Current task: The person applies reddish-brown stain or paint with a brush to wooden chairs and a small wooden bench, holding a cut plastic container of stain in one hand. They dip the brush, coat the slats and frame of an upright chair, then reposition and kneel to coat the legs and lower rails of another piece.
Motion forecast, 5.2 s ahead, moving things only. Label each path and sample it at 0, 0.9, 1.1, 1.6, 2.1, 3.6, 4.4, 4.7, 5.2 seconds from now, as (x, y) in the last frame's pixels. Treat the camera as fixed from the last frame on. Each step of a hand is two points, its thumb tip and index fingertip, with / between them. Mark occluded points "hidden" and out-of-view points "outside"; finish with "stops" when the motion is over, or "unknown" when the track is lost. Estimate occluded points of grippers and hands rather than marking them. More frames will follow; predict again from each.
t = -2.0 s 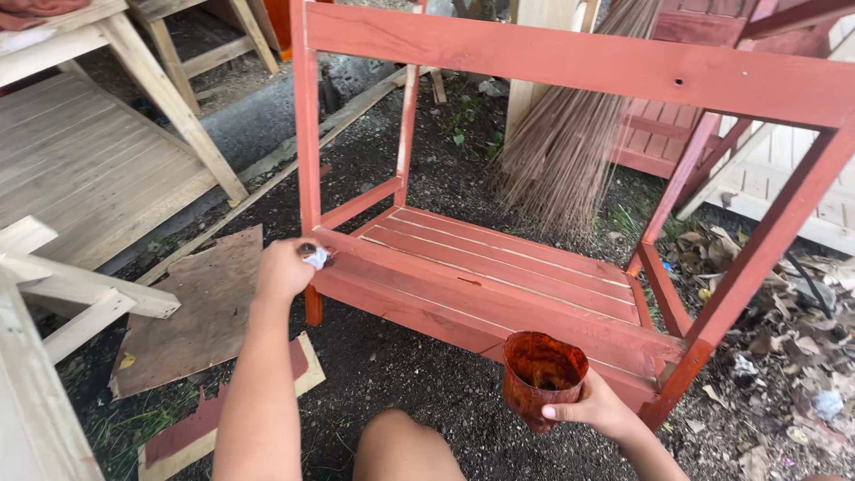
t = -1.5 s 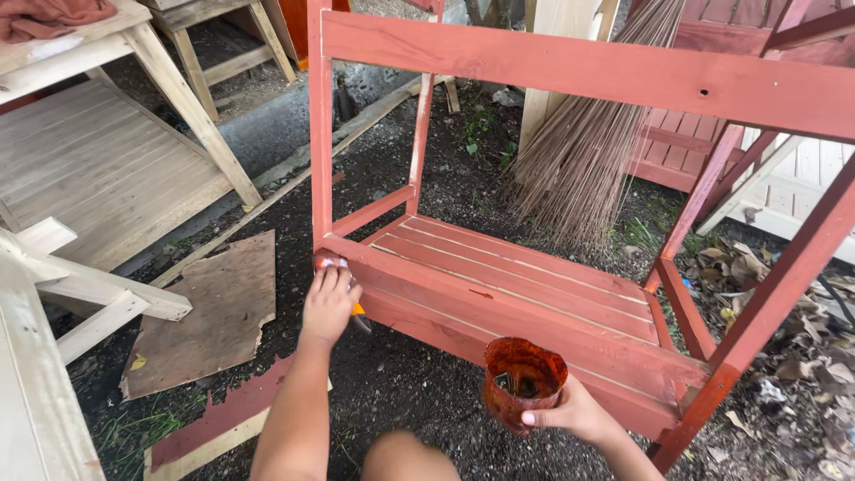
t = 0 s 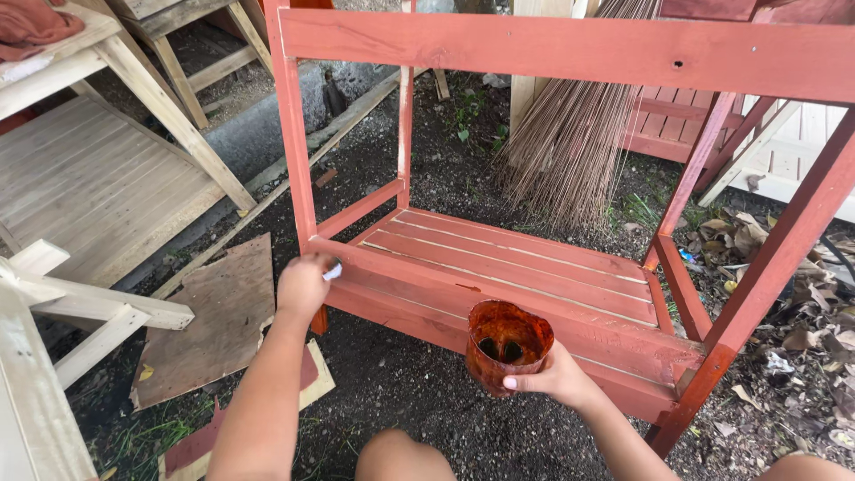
paintbrush with yellow-banded handle: (330, 270) (368, 296) (339, 281) (320, 262) (351, 270) (393, 296) (464, 325) (587, 372) (414, 312)
cut plastic container of stain: (508, 346) (514, 343) (513, 344) (538, 340) (547, 337) (612, 339) (662, 352) (698, 344) (738, 382)
left hand: (334, 266)/(337, 253) (366, 312)/(379, 281) (341, 284)/(347, 255) (332, 259)/(320, 240) (374, 272)/(351, 264) (410, 310)/(417, 296) (471, 338)/(478, 324) (585, 381)/(595, 369) (424, 327)/(434, 313)
right hand: (508, 382)/(507, 331) (519, 378)/(516, 324) (517, 379)/(515, 326) (545, 374)/(538, 316) (556, 374)/(546, 315) (620, 377)/(616, 310) (670, 395)/(661, 327) (702, 393)/(690, 320) (750, 443)/(735, 367)

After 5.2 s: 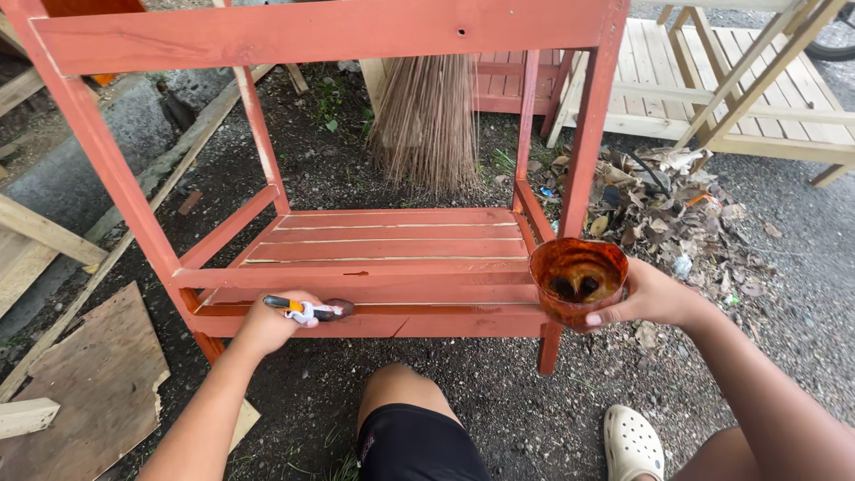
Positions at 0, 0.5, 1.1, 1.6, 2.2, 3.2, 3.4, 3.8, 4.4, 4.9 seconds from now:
paintbrush with yellow-banded handle: (309, 310) (461, 311) (526, 312) (477, 322) (503, 312) (504, 300) (499, 298) (491, 303) (512, 299) (335, 295)
cut plastic container of stain: (578, 281) (624, 257) (638, 252) (618, 259) (631, 255) (612, 253) (611, 252) (600, 240) (589, 237) (560, 242)
left hand: (323, 320)/(329, 305) (462, 319)/(469, 307) (525, 312)/(535, 309) (477, 313)/(476, 312) (509, 295)/(506, 298) (516, 285)/(506, 293) (513, 282)/(505, 291) (504, 289)/(498, 289) (528, 290)/(520, 297) (351, 282)/(334, 295)
right hand: (593, 322)/(576, 270) (626, 301)/(617, 238) (635, 297)/(631, 235) (619, 301)/(618, 239) (628, 295)/(633, 235) (613, 294)/(613, 233) (611, 297)/(613, 233) (600, 282)/(600, 221) (591, 276)/(590, 216) (568, 277)/(558, 220)

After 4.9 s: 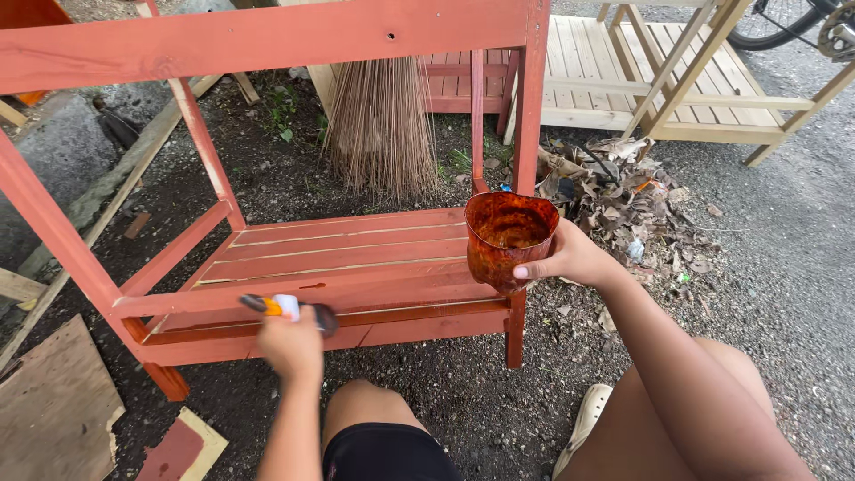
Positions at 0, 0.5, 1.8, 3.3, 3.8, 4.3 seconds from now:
paintbrush with yellow-banded handle: (291, 310) (342, 338) (146, 332) (512, 378) (510, 340) (507, 360)
cut plastic container of stain: (510, 239) (507, 237) (482, 260) (637, 244) (631, 243) (614, 247)
left hand: (307, 295)/(290, 310) (347, 343)/(351, 316) (154, 324)/(149, 301) (510, 383)/(523, 370) (518, 349)/(519, 334) (512, 371)/(512, 353)
right hand: (519, 273)/(508, 218) (515, 271)/(506, 215) (490, 292)/(478, 238) (636, 288)/(640, 218) (630, 288)/(634, 214) (615, 289)/(622, 218)

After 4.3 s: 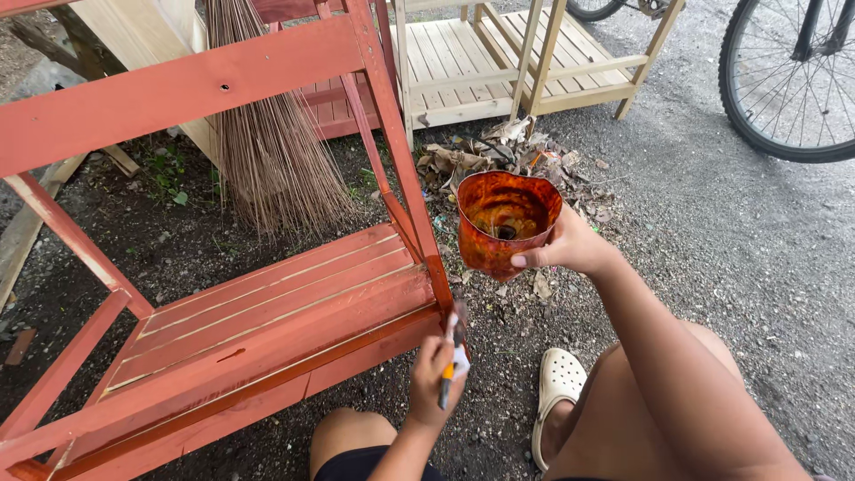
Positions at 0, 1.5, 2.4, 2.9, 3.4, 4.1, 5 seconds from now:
paintbrush with yellow-banded handle: (453, 355) (450, 363) (325, 401) outside (268, 443) outside outside
cut plastic container of stain: (506, 223) (482, 239) (429, 281) (377, 363) (362, 372) (356, 372) (339, 378)
left hand: (461, 365)/(455, 348) (458, 367)/(446, 365) (335, 392)/(314, 383) (180, 478)/outside (268, 430)/(244, 421) outside outside
right hand: (516, 261)/(507, 195) (499, 275)/(482, 215) (448, 308)/(419, 268) (394, 382)/(361, 348) (377, 393)/(351, 353) (371, 393)/(349, 349) (357, 397)/(331, 358)

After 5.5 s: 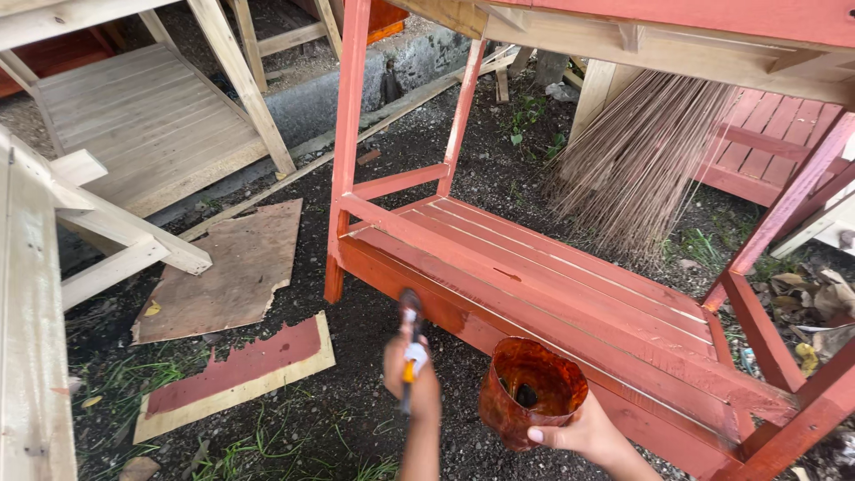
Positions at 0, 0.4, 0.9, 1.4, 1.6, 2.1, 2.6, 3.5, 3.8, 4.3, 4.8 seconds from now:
paintbrush with yellow-banded handle: (412, 347) (330, 285) (330, 280) (324, 271) (341, 278) (325, 272) (409, 330) (518, 414) (439, 360) (418, 352) (422, 353)
cut plastic container of stain: (532, 391) (549, 396) (542, 392) (537, 400) (535, 397) (533, 392) (585, 398) (719, 458) (717, 462) outside outside
left hand: (416, 322)/(405, 312) (344, 264)/(324, 256) (344, 260)/(325, 249) (342, 251)/(323, 239) (358, 262)/(339, 241) (352, 254)/(332, 236) (432, 325)/(420, 309) (547, 413)/(532, 386) (459, 343)/(439, 325) (437, 331)/(416, 320) (442, 333)/(420, 328)
right hand: (537, 428)/(539, 367) (551, 436)/(556, 371) (547, 427)/(547, 368) (546, 434)/(543, 369) (543, 431)/(541, 366) (539, 425)/(534, 361) (594, 444)/(587, 373) outside/(717, 430) outside/(719, 435) outside/(807, 456) outside/(793, 456)

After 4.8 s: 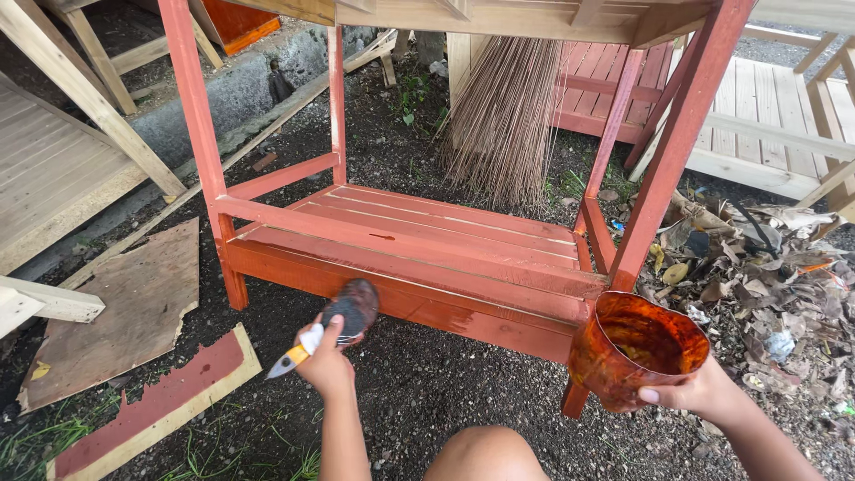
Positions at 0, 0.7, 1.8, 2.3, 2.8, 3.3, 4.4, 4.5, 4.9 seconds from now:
paintbrush with yellow-banded handle: (325, 329) (332, 332) (295, 325) (299, 325) (402, 357) (474, 376) (494, 332) (505, 340) (473, 367)
cut plastic container of stain: (637, 350) (596, 347) (592, 348) (631, 342) (643, 345) (665, 345) (629, 363) (619, 359) (602, 368)
left hand: (340, 306)/(320, 306) (346, 312)/(328, 311) (314, 309)/(292, 300) (323, 304)/(296, 298) (424, 351)/(410, 339) (492, 374)/(480, 360) (473, 333)/(491, 326) (466, 349)/(506, 339) (474, 389)/(455, 377)
right hand: (647, 392)/(636, 330) (607, 386)/(601, 327) (605, 387)/(592, 330) (643, 383)/(628, 324) (654, 389)/(641, 322) (675, 391)/(661, 325) (646, 404)/(622, 336) (636, 402)/(614, 339) (614, 409)/(602, 346)

